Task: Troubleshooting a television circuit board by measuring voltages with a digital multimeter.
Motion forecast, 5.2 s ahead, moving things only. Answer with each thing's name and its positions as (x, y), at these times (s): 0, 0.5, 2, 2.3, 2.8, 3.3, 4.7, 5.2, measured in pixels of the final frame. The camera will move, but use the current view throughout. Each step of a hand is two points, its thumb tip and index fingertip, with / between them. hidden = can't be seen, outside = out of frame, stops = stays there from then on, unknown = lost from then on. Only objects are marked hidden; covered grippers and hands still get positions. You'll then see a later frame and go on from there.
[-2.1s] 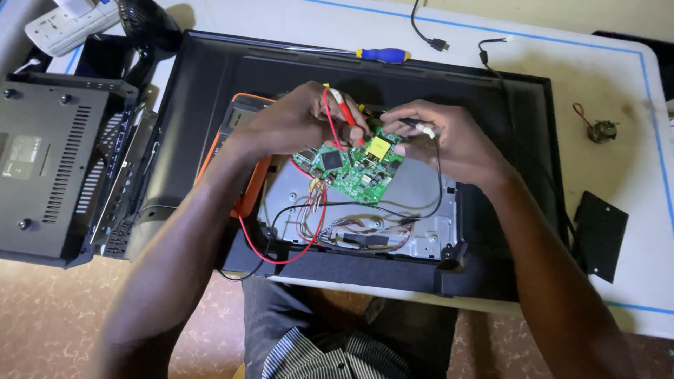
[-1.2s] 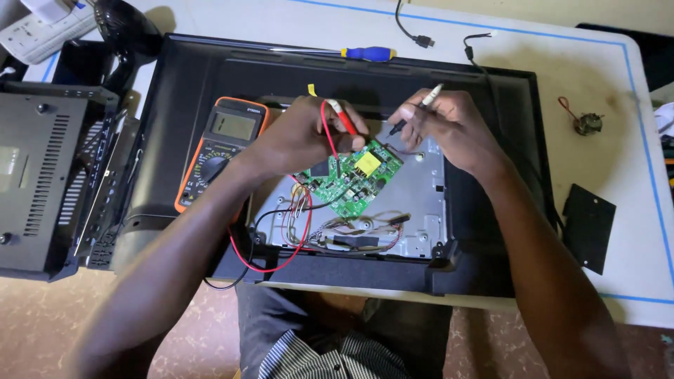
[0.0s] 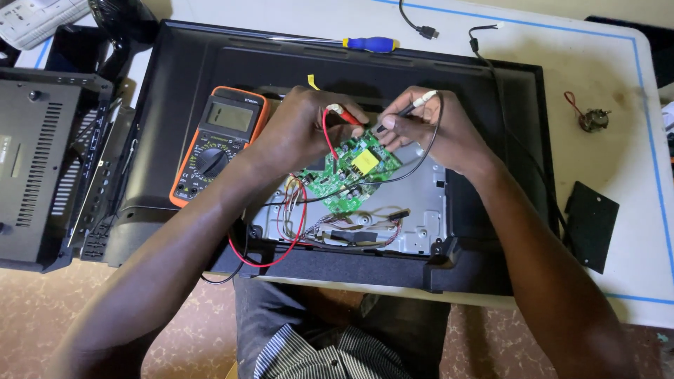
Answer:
red multimeter probe: (350, 118) (352, 129) (351, 135) stops
left hand: (370, 128)/(373, 120) (368, 140)/(370, 134) (365, 147)/(369, 140) (365, 145)/(369, 138) (362, 146)/(370, 139) (363, 149)/(368, 140) (358, 145)/(365, 143) (353, 144)/(366, 143)
right hand: (380, 124)/(381, 120) (381, 124)/(384, 120) (381, 130)/(382, 122) (380, 129)/(382, 120) (380, 129)/(381, 122) (379, 129)/(381, 122) (377, 137)/(381, 128) (375, 139)/(379, 129)

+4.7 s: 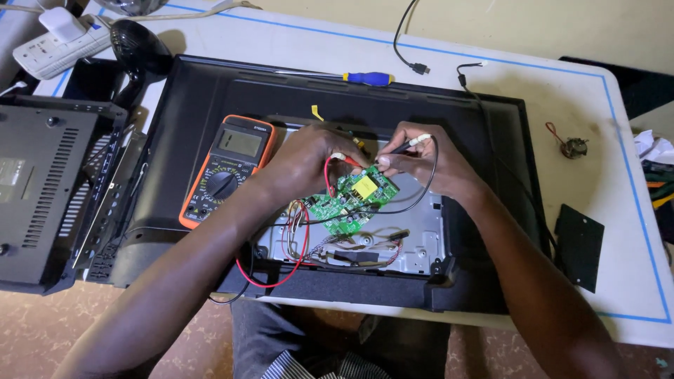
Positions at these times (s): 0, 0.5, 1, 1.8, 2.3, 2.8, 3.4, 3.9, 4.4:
green circuit board: (343, 193) (343, 193) (343, 193) (343, 193) (343, 193) (340, 189) (334, 161) stops
red multimeter probe: (351, 161) (352, 162) (351, 161) (353, 161) (353, 160) (329, 110) (331, 108) (350, 163) (348, 166)
black multimeter probe: (402, 147) (399, 151) (402, 147) (400, 147) (400, 148) (402, 158) (379, 163) (401, 152) (404, 162)
left hand: (361, 169)/(367, 168) (356, 169)/(368, 168) (357, 169)/(368, 167) (359, 166)/(366, 164) (357, 169)/(369, 165) (345, 130)/(343, 140) (352, 116)/(351, 125) (368, 180)/(377, 171) (365, 183)/(369, 178)
right hand: (377, 162)/(381, 155) (376, 164)/(379, 155) (378, 160)/(382, 153) (378, 162)/(382, 155) (378, 162)/(381, 155) (383, 201)/(373, 162) (351, 195)/(354, 163) (393, 152)/(388, 160) (384, 177)/(382, 166)

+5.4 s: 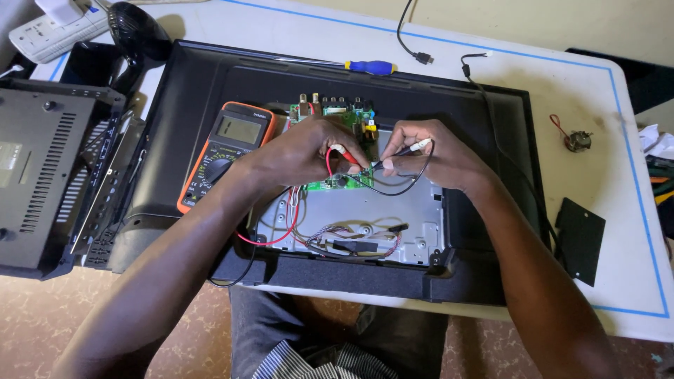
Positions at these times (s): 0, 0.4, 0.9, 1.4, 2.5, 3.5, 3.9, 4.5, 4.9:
black multimeter probe: (403, 152) (402, 151) (400, 151) (400, 151) (400, 150) (390, 173) stops
right hand: (386, 166)/(384, 157) (387, 166)/(384, 156) (385, 163)/(386, 155) (385, 163)/(386, 156) (385, 165)/(387, 156) (380, 171)/(391, 172) (380, 169)/(393, 173) (378, 173)/(387, 171) (376, 174)/(383, 171)

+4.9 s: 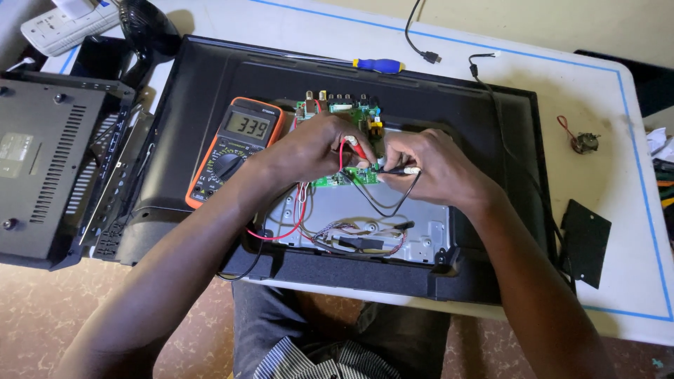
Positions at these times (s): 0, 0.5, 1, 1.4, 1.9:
red multimeter probe: (358, 148) (359, 149) (360, 148) (358, 148) (367, 120)
black multimeter probe: (398, 171) (398, 171) (398, 171) (398, 172) (410, 139)
left hand: (368, 164)/(379, 161) (370, 164)/(381, 159) (368, 167)/(381, 162) (369, 166)/(380, 161) (365, 135)/(353, 136)
right hand: (384, 170)/(391, 167) (386, 171)/(389, 167) (385, 170)/(388, 167) (384, 171)/(388, 169) (384, 132)/(376, 105)

